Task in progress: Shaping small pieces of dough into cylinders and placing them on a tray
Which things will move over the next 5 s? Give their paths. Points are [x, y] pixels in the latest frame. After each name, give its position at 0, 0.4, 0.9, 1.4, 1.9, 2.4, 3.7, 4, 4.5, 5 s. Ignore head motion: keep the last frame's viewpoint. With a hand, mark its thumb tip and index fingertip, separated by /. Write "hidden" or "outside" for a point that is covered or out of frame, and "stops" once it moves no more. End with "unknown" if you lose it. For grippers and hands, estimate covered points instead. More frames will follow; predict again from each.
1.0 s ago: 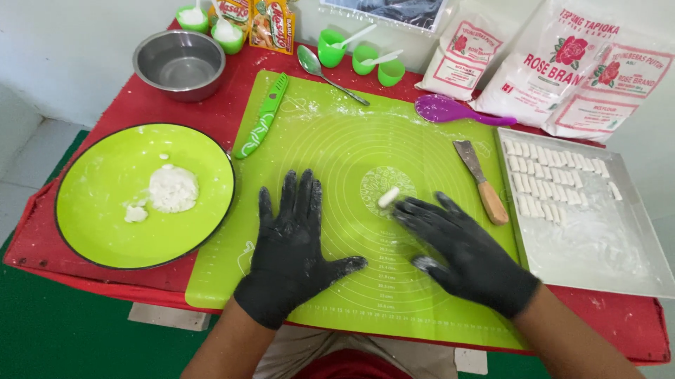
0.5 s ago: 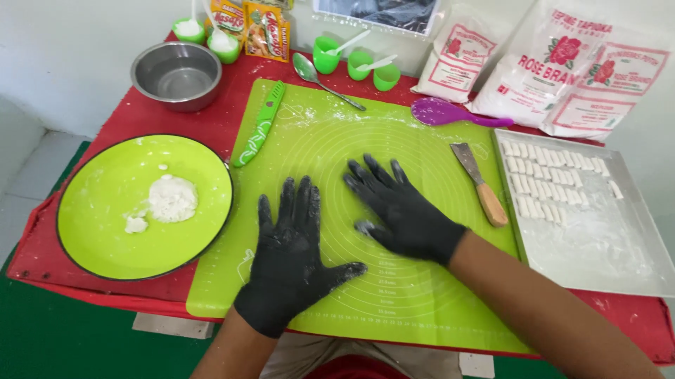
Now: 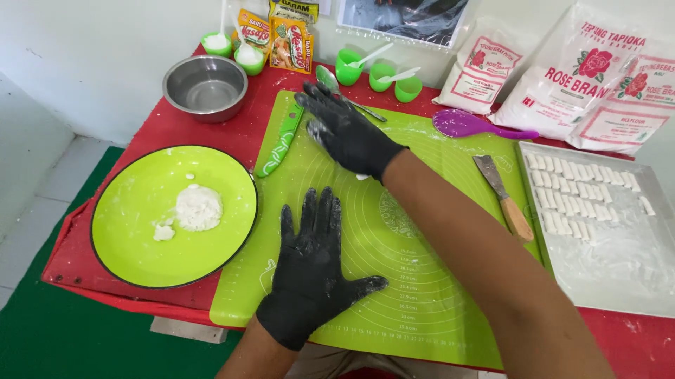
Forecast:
small white dough cylinder: [363, 176] [383, 202] [415, 241] [368, 183] [381, 210] [410, 236] [416, 237] [391, 216] [356, 186] [402, 220]
right hand: [312, 130]/[298, 98] [403, 271]/[391, 215] [409, 275]/[400, 217] [307, 129]/[291, 96] [395, 256]/[378, 200] [417, 283]/[408, 224] [446, 305]/[433, 252] [375, 245]/[362, 194] [303, 141]/[286, 100] [420, 297]/[397, 237]

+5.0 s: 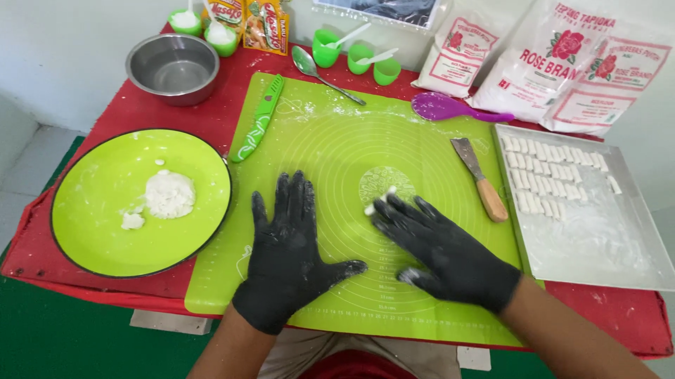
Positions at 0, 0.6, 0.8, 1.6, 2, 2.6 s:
small white dough cylinder: [380, 201] [349, 188] [341, 185] [389, 204] [384, 218] [341, 170]
right hand: [398, 276]/[376, 218] [338, 204]/[323, 158] [287, 145]/[270, 106] [401, 287]/[381, 226] [374, 238]/[363, 183] [283, 101]/[269, 61]

